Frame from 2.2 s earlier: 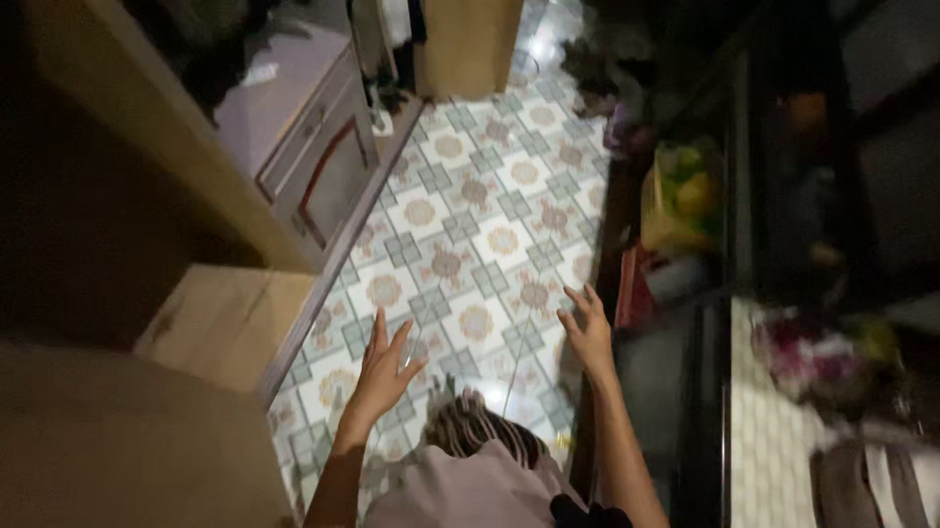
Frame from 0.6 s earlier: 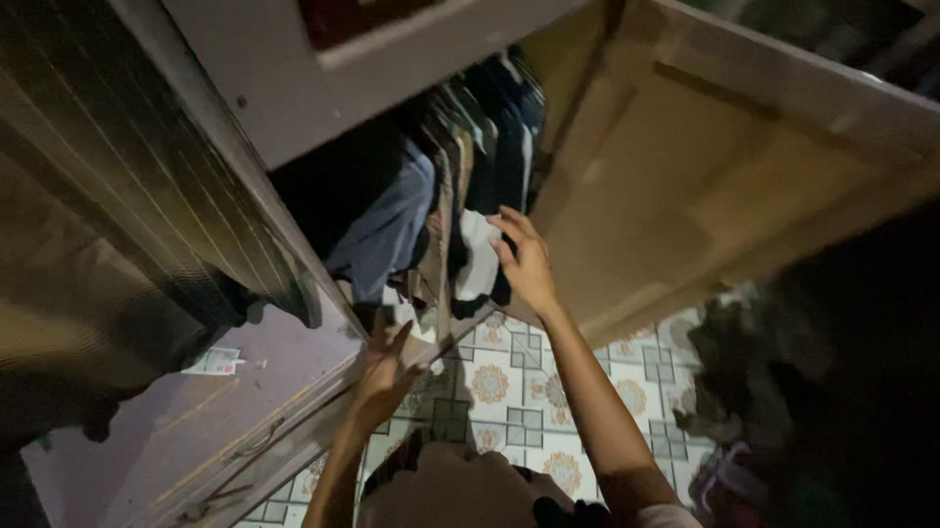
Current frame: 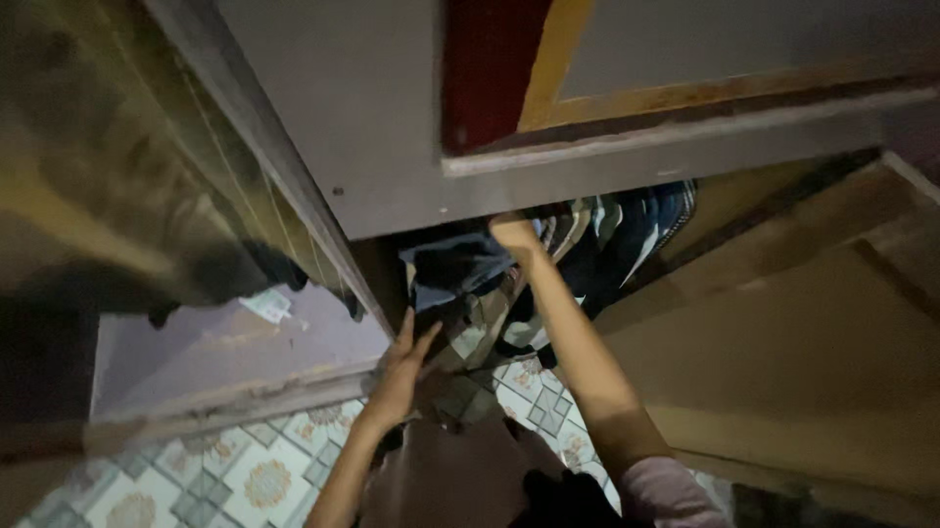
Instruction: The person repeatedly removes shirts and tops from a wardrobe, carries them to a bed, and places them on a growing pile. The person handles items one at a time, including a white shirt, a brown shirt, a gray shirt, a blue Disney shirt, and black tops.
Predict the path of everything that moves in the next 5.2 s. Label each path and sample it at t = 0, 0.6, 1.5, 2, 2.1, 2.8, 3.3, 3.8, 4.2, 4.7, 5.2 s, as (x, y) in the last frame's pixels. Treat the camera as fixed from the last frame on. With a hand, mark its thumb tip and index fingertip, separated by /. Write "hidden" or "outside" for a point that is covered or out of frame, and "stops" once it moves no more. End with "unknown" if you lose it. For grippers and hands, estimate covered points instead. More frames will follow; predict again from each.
gray shirt on purple hanger: (452, 268) (437, 355) outside outside outside outside hidden hidden hidden hidden hidden
left hand: (429, 352)/(438, 320) (477, 434)/(426, 391) outside outside outside outside unknown
right hand: (487, 208)/(496, 196) (455, 398)/(432, 369) outside outside outside outside unknown

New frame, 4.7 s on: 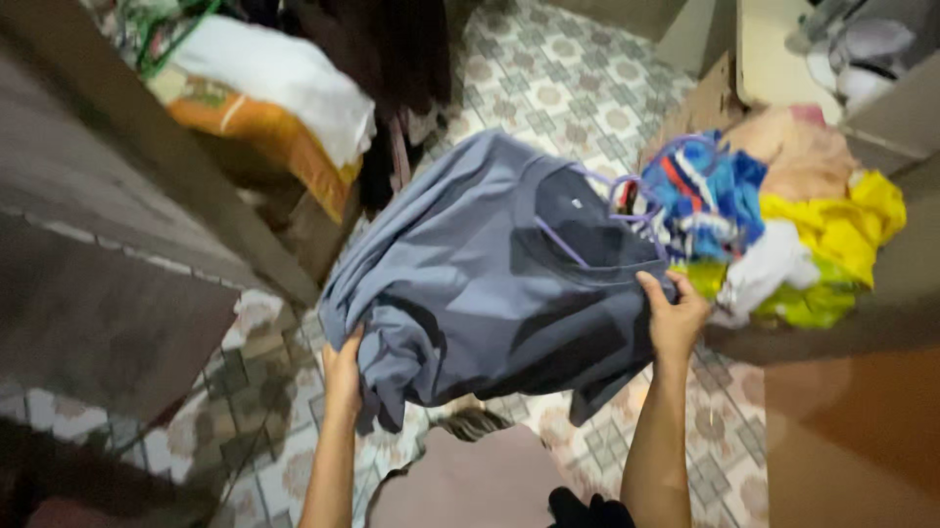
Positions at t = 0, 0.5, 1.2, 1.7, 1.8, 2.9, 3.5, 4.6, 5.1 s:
gray shirt on purple hanger: (477, 286) (404, 81) outside outside outside outside outside hidden hidden
left hand: (359, 330)/(355, 319) (319, 223)/(313, 233) (304, 10)/(299, 24) outside outside outside (409, 174)/(395, 205) (397, 506)/outside outside
right hand: (646, 277)/(663, 275) (536, 74)/(546, 71) outside outside outside outside (302, 40)/(287, 33) (229, 512)/outside outside

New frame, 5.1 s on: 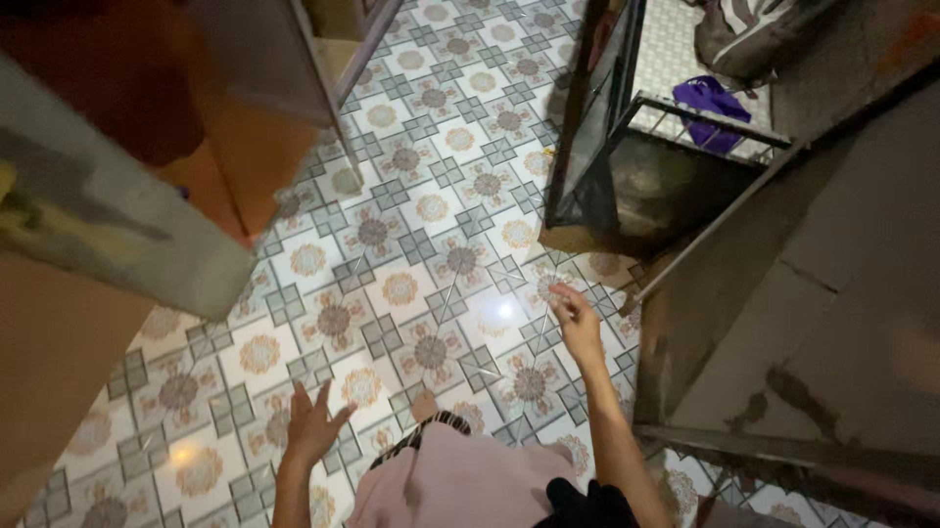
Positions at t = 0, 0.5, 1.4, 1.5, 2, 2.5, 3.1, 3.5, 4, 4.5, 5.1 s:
left hand: (356, 406)/(327, 379) (432, 180)/(419, 155) outside outside outside outside outside outside outside outside outside
right hand: (552, 305)/(551, 290) (567, 156)/(568, 147) outside outside outside outside outside outside outside outside outside

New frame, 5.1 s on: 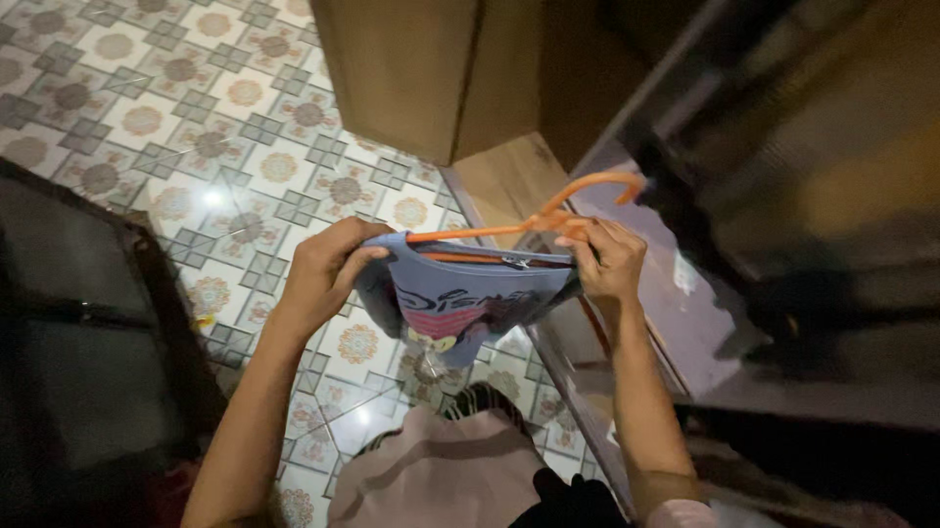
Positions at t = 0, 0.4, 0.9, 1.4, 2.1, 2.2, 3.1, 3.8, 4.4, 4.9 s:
blue Disney shirt on orange hanger: (458, 305) (371, 203) (173, 103) outside outside outside outside outside outside outside
left hand: (383, 251)/(386, 236) (243, 109)/(228, 98) outside outside outside outside outside outside outside outside
right hand: (566, 235)/(566, 235) (379, 73)/(390, 70) outside outside outside outside outside outside outside outside

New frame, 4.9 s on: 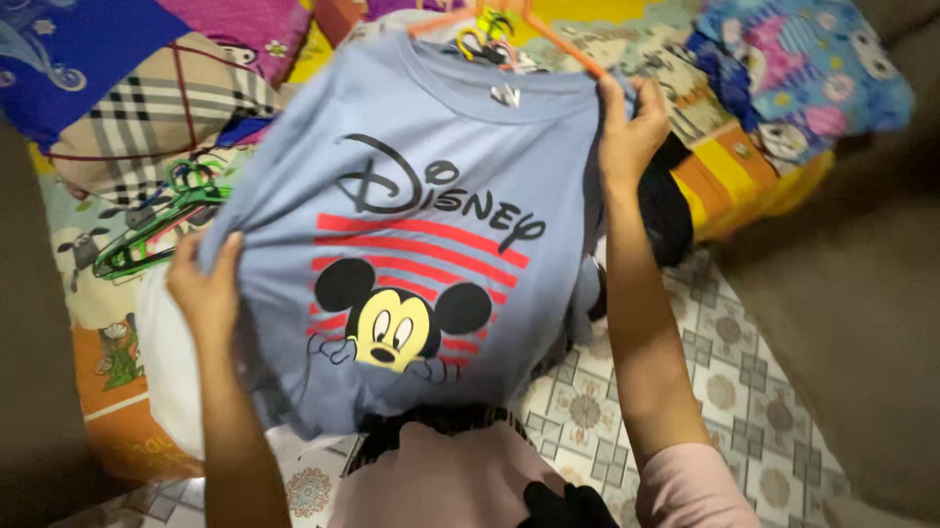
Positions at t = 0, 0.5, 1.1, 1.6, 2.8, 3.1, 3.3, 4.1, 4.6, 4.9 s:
blue Disney shirt on orange hanger: (419, 242) (409, 238) (395, 258) (421, 269) hidden hidden hidden hidden hidden hidden
left hand: (236, 237)/(207, 238) (428, 213)/(382, 188) (425, 214)/(382, 193) outside outside outside outside unknown
right hand: (607, 82)/(619, 95) (462, 165)/(478, 133) (466, 157)/(481, 127) (331, 332)/(324, 296) outside outside outside unknown

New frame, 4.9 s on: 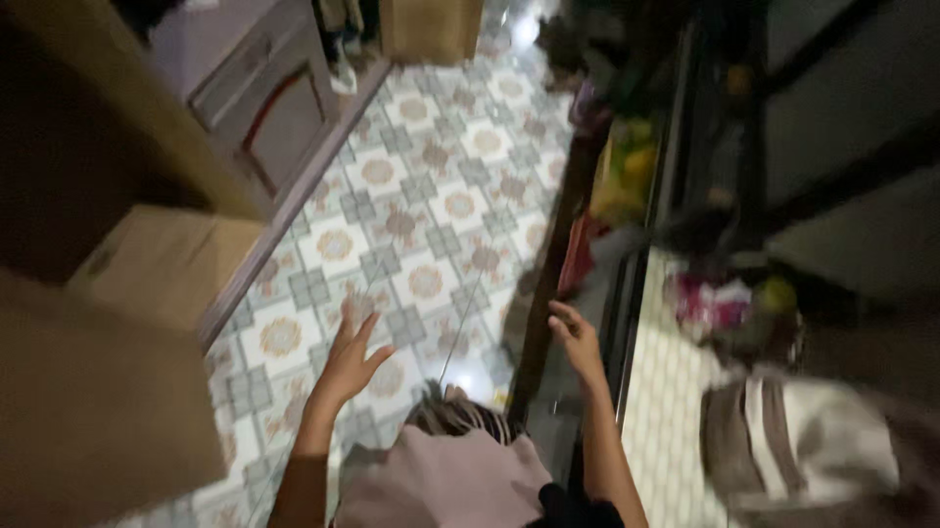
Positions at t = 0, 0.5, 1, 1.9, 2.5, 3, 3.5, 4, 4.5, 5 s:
black top on peach hanger: hidden hidden outside outside outside outside outside outside (307, 146) (255, 336)
left hand: (395, 349)/(377, 309) (355, 224)/(328, 209) (401, 33)/(387, 19) outside outside outside outside (447, 79)/(465, 102) (419, 208)/(407, 225) (457, 335)/(467, 357)
right hand: (551, 320)/(551, 305) (464, 135)/(460, 125) (477, 39)/(475, 31) outside outside outside outside outside outside (62, 291)/(51, 303)

